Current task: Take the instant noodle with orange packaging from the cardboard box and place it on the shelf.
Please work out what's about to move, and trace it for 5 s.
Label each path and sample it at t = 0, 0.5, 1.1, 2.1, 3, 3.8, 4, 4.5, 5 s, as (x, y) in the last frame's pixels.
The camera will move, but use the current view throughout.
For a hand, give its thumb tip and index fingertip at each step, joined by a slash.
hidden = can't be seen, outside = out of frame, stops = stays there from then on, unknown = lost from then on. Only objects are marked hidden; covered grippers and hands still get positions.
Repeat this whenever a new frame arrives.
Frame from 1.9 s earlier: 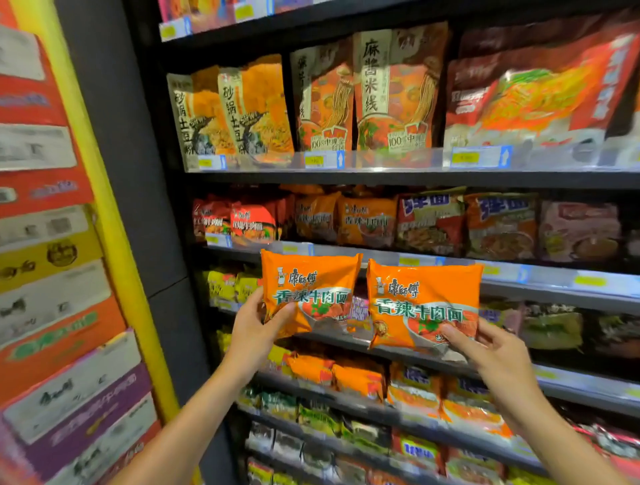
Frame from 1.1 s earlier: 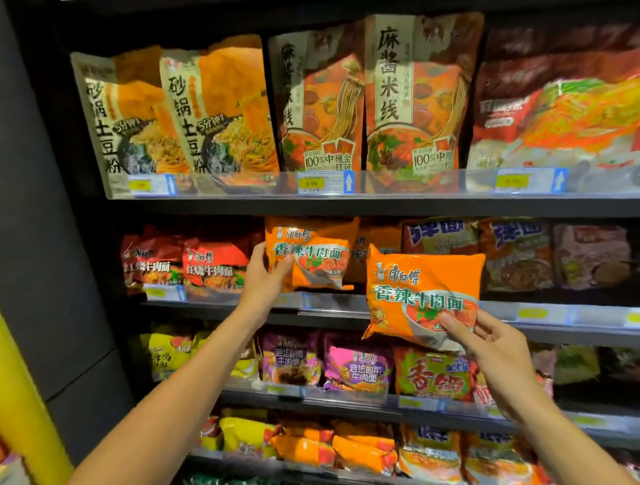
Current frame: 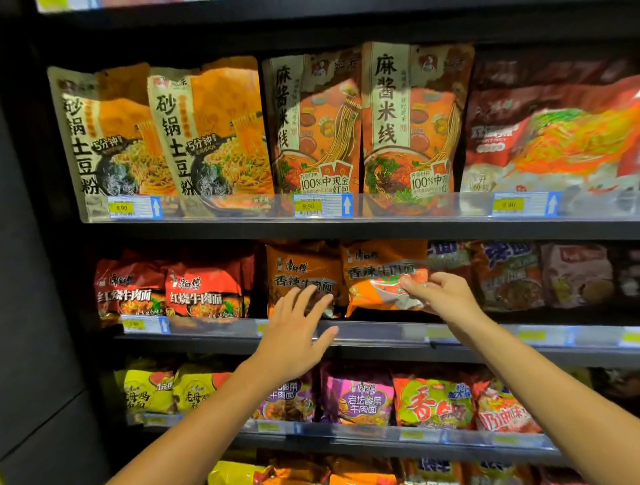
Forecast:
orange instant noodle packet: (304, 279) (285, 278) (285, 278) hidden hidden hidden hidden hidden hidden
orange instant noodle packet: (385, 276) (358, 281) (351, 281) hidden hidden hidden hidden hidden hidden
left hand: (335, 327)/(328, 293) (334, 323)/(324, 297) (331, 331)/(325, 296) outside outside outside outside outside outside
right hand: (402, 282)/(406, 287) (377, 292)/(389, 302) (391, 303)/(413, 295) outside unknown

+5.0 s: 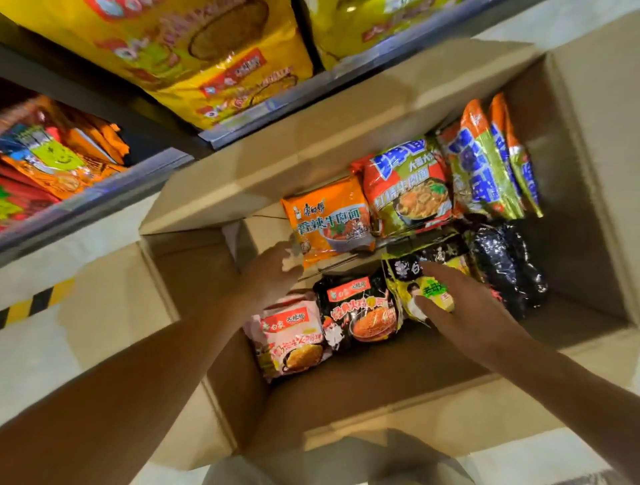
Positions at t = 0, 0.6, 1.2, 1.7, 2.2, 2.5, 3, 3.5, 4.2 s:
orange instant noodle packet: (329, 219) (320, 227) (248, 261) (245, 256) (244, 257) (238, 265) outside hidden hidden
orange instant noodle packet: hidden hidden (319, 216) (320, 226) (314, 233) (316, 238) (324, 259) hidden hidden
left hand: (303, 266)/(296, 247) (314, 241)/(306, 243) (240, 281)/(235, 273) (242, 273)/(236, 266) (241, 273)/(238, 268) (233, 282)/(228, 277) outside unknown
right hand: (418, 299)/(422, 260) (415, 289)/(415, 257) (341, 246)/(345, 221) (321, 252)/(351, 223) (324, 245)/(340, 255) (316, 249)/(336, 236) (388, 275)/(409, 273) unknown

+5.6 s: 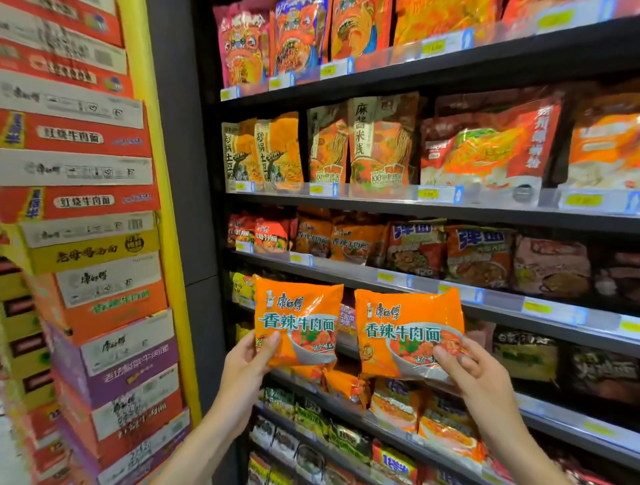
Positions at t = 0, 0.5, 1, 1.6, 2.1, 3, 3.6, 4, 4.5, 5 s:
orange instant noodle packet: (298, 322) (301, 291) (320, 242) (342, 255) (342, 255) (329, 251) (329, 251) (329, 251) hidden hidden
orange instant noodle packet: (409, 334) (371, 292) (361, 271) (359, 250) (359, 241) (353, 247) (353, 247) (353, 247) hidden hidden
left hand: (279, 335)/(281, 324) (287, 279)/(286, 276) (285, 234)/(289, 233) (302, 244)/(297, 237) (295, 250)/(296, 226) (305, 255)/(317, 243) (326, 278)/(336, 264) (418, 403)/(433, 382) outside outside
right hand: (438, 346)/(446, 325) (383, 295)/(383, 287) (356, 271)/(374, 267) (354, 251)/(361, 245) (357, 242)/(365, 249) (322, 260)/(335, 249) (350, 288)/(364, 274) (449, 440)/(481, 429) outside unknown

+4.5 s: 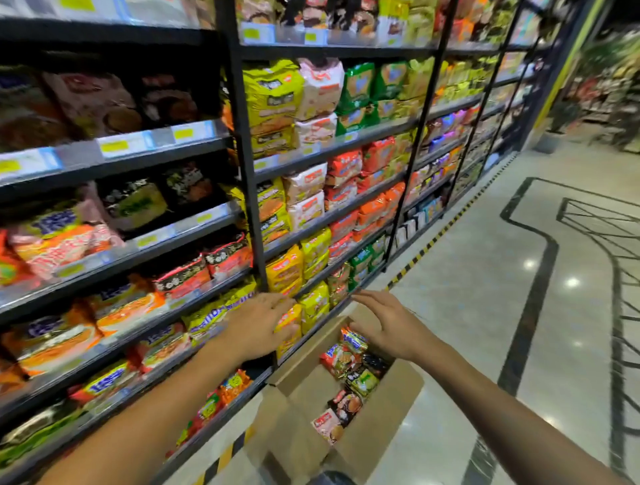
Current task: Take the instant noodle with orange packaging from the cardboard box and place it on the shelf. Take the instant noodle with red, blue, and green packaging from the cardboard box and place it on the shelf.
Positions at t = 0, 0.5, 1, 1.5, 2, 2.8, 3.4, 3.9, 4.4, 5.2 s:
red, blue and green noodle packet: (338, 360) (338, 360) (338, 360) (338, 360) (338, 360) (338, 360) (338, 361) (331, 360) (305, 335) (278, 278)
orange, blue and green noodle packet: (351, 341) (351, 341) (351, 341) (351, 341) (351, 341) (352, 340) (358, 332) (356, 326) (345, 301) (336, 243)
left hand: (302, 325)/(295, 300) (348, 298)/(339, 296) (355, 299)/(342, 310) (353, 341)/(349, 343) (349, 374)/(346, 368) (340, 373)/(340, 370) (342, 358)/(331, 364) (334, 359)/(328, 361) (309, 334)/(302, 334) (286, 286)/(273, 277)
right hand: (350, 322)/(351, 295) (397, 287)/(398, 280) (390, 294)/(387, 288) (377, 337)/(374, 328) (368, 358)/(369, 348) (355, 346)/(361, 347) (363, 342)/(367, 345) (362, 331)/(369, 337) (351, 305)/(363, 309) (346, 243)/(348, 246)

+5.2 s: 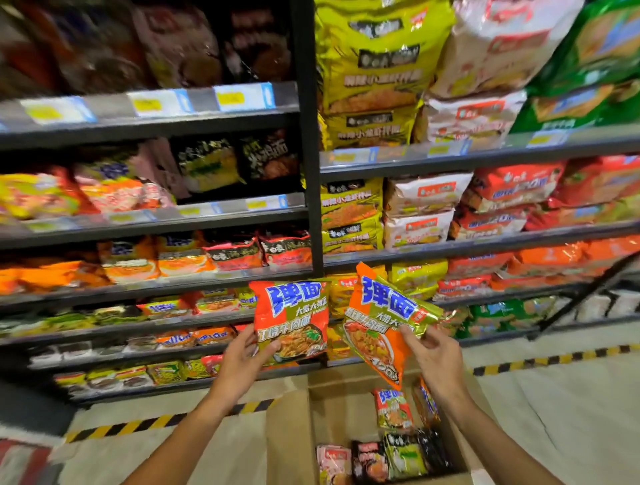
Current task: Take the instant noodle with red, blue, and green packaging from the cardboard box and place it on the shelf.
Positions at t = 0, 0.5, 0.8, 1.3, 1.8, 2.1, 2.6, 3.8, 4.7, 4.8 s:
red, blue and green noodle packet: (291, 320) (154, 333) outside outside outside outside (23, 60) outside (34, 73) (34, 73)
orange, blue and green noodle packet: (385, 322) (279, 303) (132, 302) outside (9, 139) (32, 105) (18, 94) (69, 57) stops
left hand: (279, 344)/(273, 323) (121, 385)/(110, 355) outside outside outside outside outside outside outside outside
right hand: (403, 332)/(403, 337) (309, 300)/(323, 323) (154, 287)/(199, 321) outside/(6, 248) (18, 132)/(31, 148) (24, 91)/(72, 122) outside/(82, 121) (57, 37)/(101, 51) outside/(42, 70) outside/(36, 77)

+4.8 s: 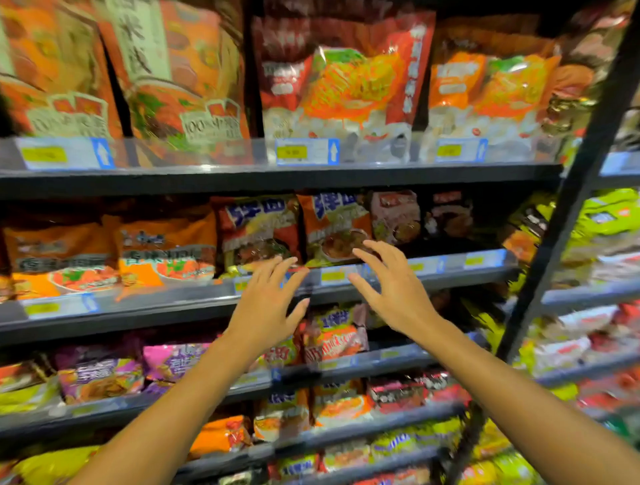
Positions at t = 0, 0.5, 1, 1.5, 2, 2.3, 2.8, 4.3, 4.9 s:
left hand: (309, 299)/(302, 273) (472, 451)/(457, 421) outside outside outside outside outside outside outside
right hand: (353, 274)/(356, 252) outside/(553, 439) outside outside outside outside outside outside outside

